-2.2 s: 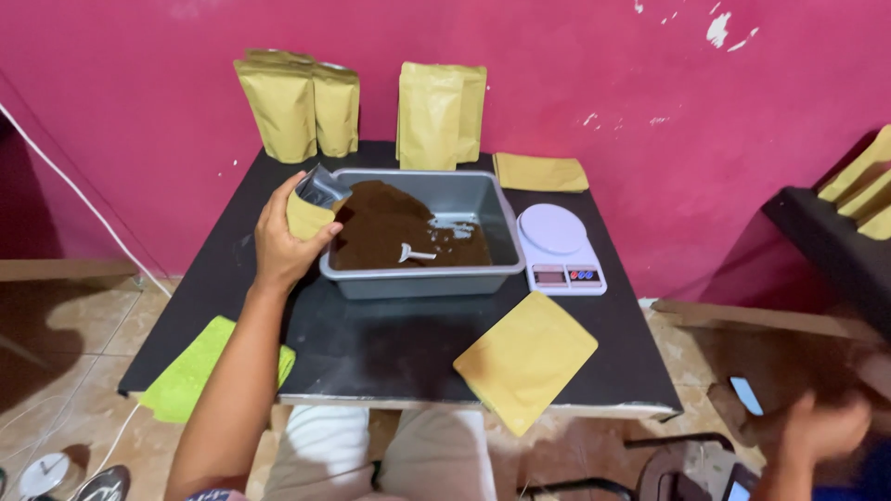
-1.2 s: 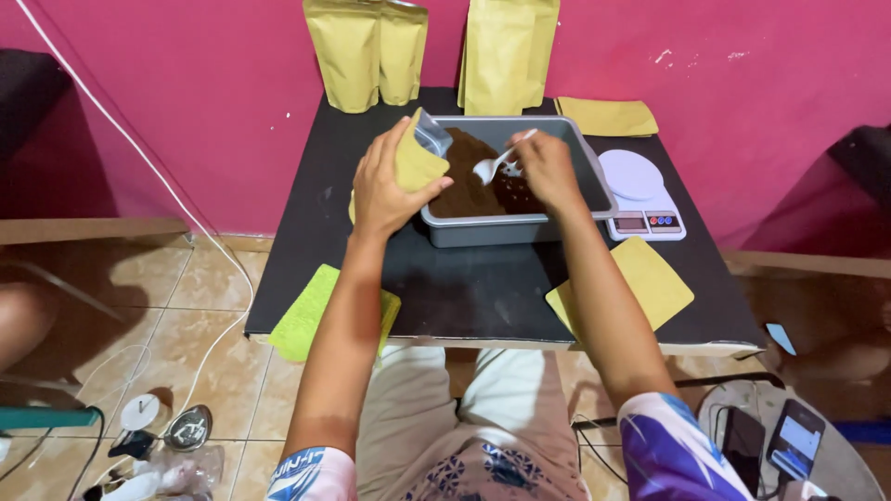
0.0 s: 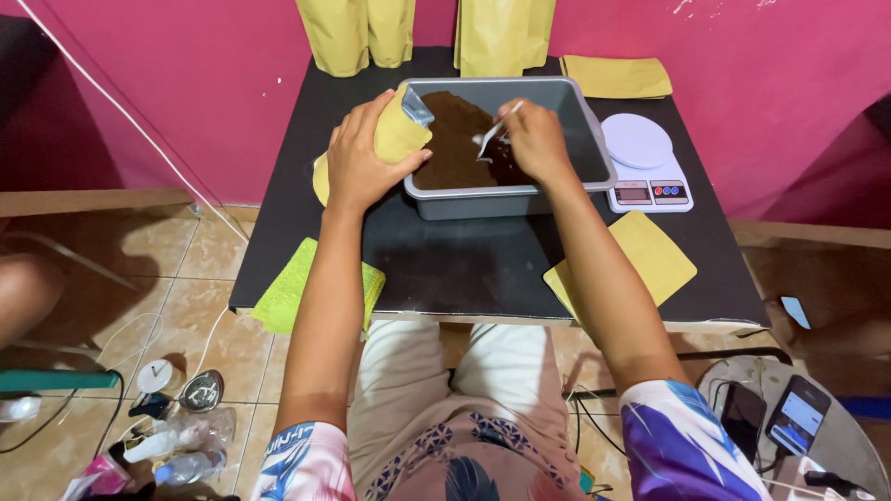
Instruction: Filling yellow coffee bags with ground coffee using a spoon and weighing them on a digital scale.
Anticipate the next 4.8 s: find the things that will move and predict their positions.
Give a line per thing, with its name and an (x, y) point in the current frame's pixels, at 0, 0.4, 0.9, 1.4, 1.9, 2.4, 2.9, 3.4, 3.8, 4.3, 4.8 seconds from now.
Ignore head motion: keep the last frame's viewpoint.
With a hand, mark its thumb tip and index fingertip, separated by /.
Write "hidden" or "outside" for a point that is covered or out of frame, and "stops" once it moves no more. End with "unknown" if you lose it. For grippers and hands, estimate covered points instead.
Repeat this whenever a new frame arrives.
open yellow coffee bag: (387, 142) (392, 142) (395, 143) (394, 142) (396, 142) (395, 134) (386, 138) (397, 131) (403, 133) stops
white plastic spoon: (496, 129) (502, 119) (509, 126) (506, 130) (512, 116) (496, 122) (497, 125) (489, 133) (510, 105) (520, 65) (440, 101)
left hand: (426, 155)/(391, 93) (433, 158)/(396, 95) (438, 166)/(399, 98) (433, 166)/(399, 95) (434, 170)/(403, 98) (440, 163)/(398, 86) (437, 160)/(366, 89) (437, 148)/(388, 81) (444, 156)/(400, 86) (441, 155)/(400, 87) (445, 161)/(399, 87)
right hand: (510, 111)/(504, 121) (518, 107)/(511, 115) (519, 106)/(514, 119) (524, 105)/(513, 119) (522, 100)/(520, 108) (508, 104)/(502, 114) (505, 110)/(500, 119) (492, 122)/(488, 132) (525, 88)/(516, 96) (553, 41)/(540, 47) (450, 96)/(440, 94)

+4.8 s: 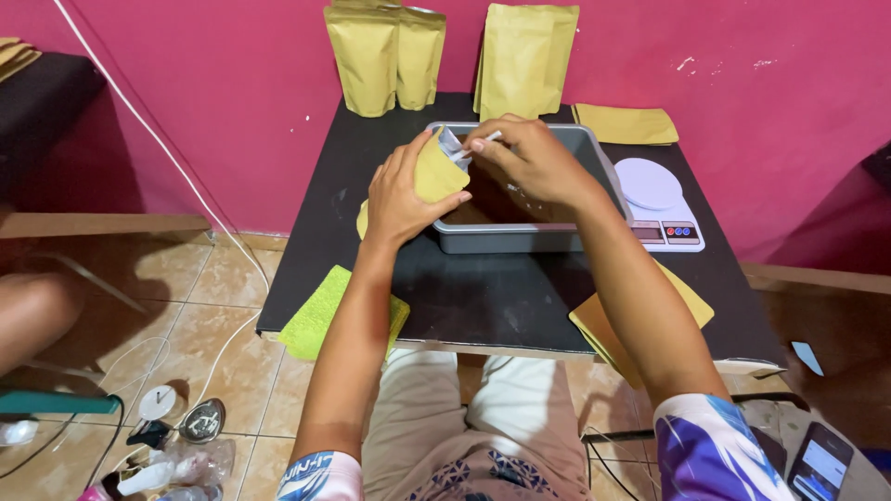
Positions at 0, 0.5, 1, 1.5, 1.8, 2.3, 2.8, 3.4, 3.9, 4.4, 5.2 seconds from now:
open yellow coffee bag: (432, 175) (389, 157) (383, 147) (380, 142) (385, 139) (374, 157) (506, 218) (505, 217) (508, 221) (513, 211) (693, 143)
white plastic spoon: (473, 147) (504, 147) (473, 164) (481, 178) (485, 187) (478, 164) stops
gray plastic tub of ground coffee: (526, 185) (526, 185) (526, 185) (526, 185) (526, 185) (515, 174) (507, 167) stops
left hand: (470, 201)/(429, 131) (432, 152)/(357, 113) (426, 164)/(351, 127) (422, 157)/(345, 123) (422, 168)/(351, 123) (423, 168)/(343, 142) (530, 261)/(495, 174) (521, 280)/(501, 202) (498, 283)/(515, 226) (513, 283)/(482, 194) (503, 277)/(505, 227)
right hand: (481, 142)/(471, 140) (510, 144)/(505, 150) (473, 165)/(472, 167) (479, 179)/(480, 183) (481, 187)/(486, 192) (465, 178)/(485, 141) (536, 207)/(538, 187) (561, 190)/(562, 172) (542, 203)/(539, 189) (567, 219)/(577, 210) (715, 169)/(714, 163)

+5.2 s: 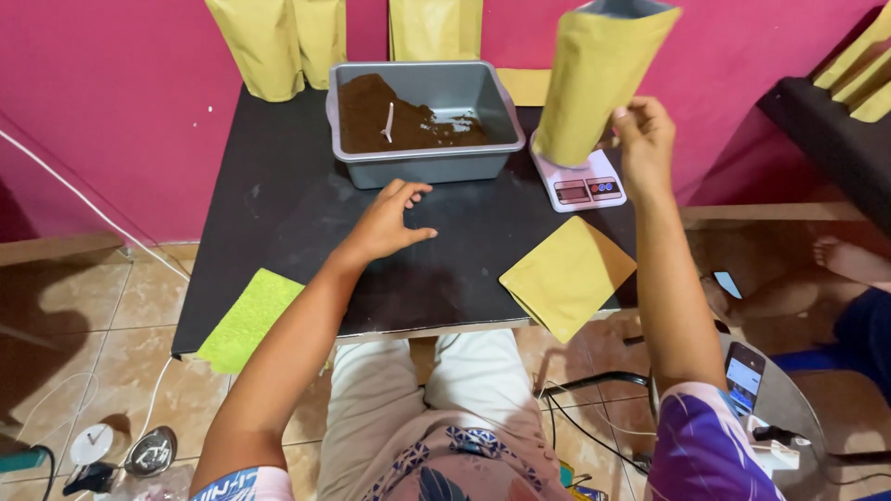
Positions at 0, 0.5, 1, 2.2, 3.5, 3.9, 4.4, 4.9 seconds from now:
open yellow coffee bag: (596, 84) (488, 168) (485, 171) (567, 98) (590, 91) stops
left hand: (431, 240)/(428, 189) (432, 237)/(429, 201) (426, 237)/(428, 208) (421, 233)/(424, 210) (341, 148)/(332, 145) (324, 154)/(336, 149) (357, 195)/(340, 173) (360, 195)/(341, 179)
right hand: (618, 109)/(617, 102) (528, 176)/(522, 160) (618, 177)/(608, 157) (585, 108)/(580, 105) (630, 166)/(638, 177) (626, 170)/(631, 184) stops

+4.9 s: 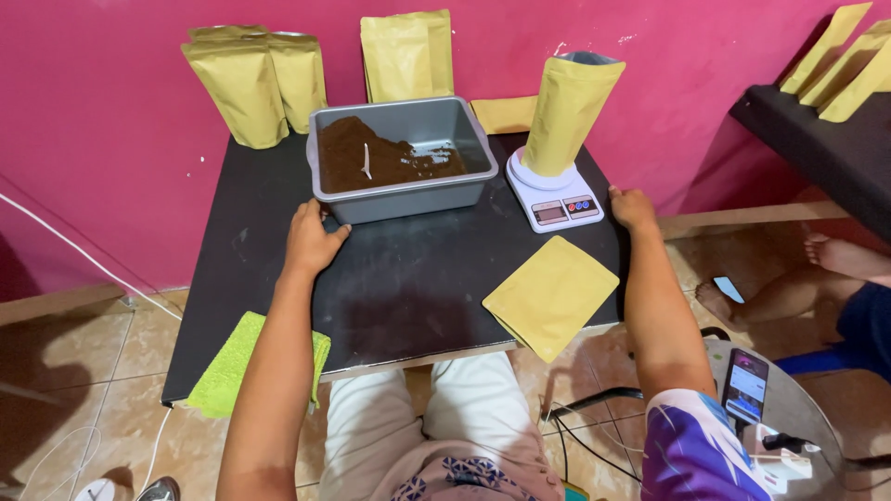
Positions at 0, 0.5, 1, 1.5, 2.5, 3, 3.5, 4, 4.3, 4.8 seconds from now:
open yellow coffee bag: (569, 114) (565, 116) (478, 178) (457, 208) stops
right hand: (612, 187)/(617, 197) (580, 153)/(588, 130) (517, 188)/(515, 180) (600, 204)/(588, 177) (620, 199)/(621, 181) (609, 204)/(604, 183) (591, 211)/(581, 190) (607, 204)/(600, 178) (596, 209)/(587, 183) (587, 207)/(576, 196)

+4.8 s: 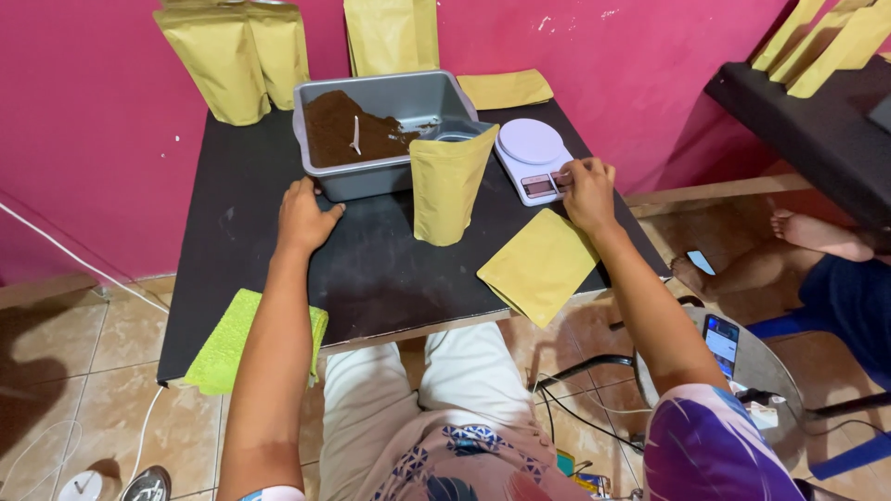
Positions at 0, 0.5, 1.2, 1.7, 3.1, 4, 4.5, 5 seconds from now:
open yellow coffee bag: (448, 184) (448, 184) (447, 158) (564, 84) (554, 95) (592, 71) (557, 89) (559, 88)
left hand: (341, 211)/(321, 194) (340, 208)/(320, 192) (336, 211)/(317, 194) (325, 213)/(305, 182) (315, 204)/(296, 175) (316, 204)/(301, 178) (316, 203)/(300, 177) (316, 200)/(299, 171)
right hand: (573, 185)/(562, 173) (571, 180)/(558, 168) (489, 153)/(482, 155) (586, 99)/(579, 98) (614, 128)/(625, 119) (601, 105)/(600, 101) (575, 113)/(576, 105) (577, 115)/(580, 102)

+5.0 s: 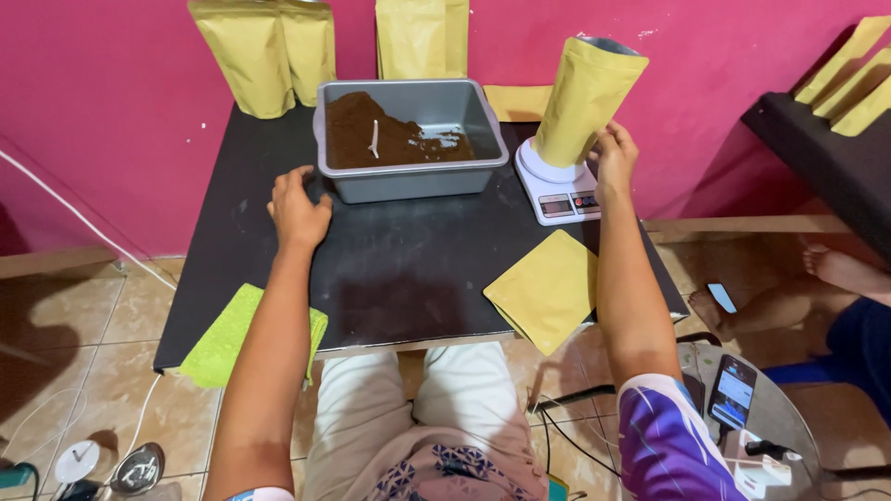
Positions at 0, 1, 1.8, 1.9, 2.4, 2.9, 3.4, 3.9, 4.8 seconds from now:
open yellow coffee bag: (585, 103) (304, 165) (285, 154) (284, 154) (298, 155) (304, 155) (305, 148) (301, 147) (314, 146)
white plastic spoon: (374, 139) (374, 139) (374, 139) (374, 139) (408, 129) (416, 136) (414, 146) (423, 134) (423, 130)
gray plastic tub of ground coffee: (409, 138) (409, 138) (419, 149) stops
left hand: (326, 199)/(311, 169) (327, 168)/(277, 123) (335, 163)/(221, 116) (335, 161)/(219, 115) (337, 168)/(251, 111) (329, 170)/(265, 112) (337, 154)/(268, 108) (332, 157)/(278, 104) (350, 168)/(300, 114)
right hand: (602, 132)/(605, 119) (390, 156)/(384, 147) (421, 173)/(432, 184) (423, 177)/(433, 179) (424, 107)/(417, 119) (431, 117)/(425, 132) (427, 124)/(424, 139) (437, 119)/(432, 125) (444, 108)/(435, 116)

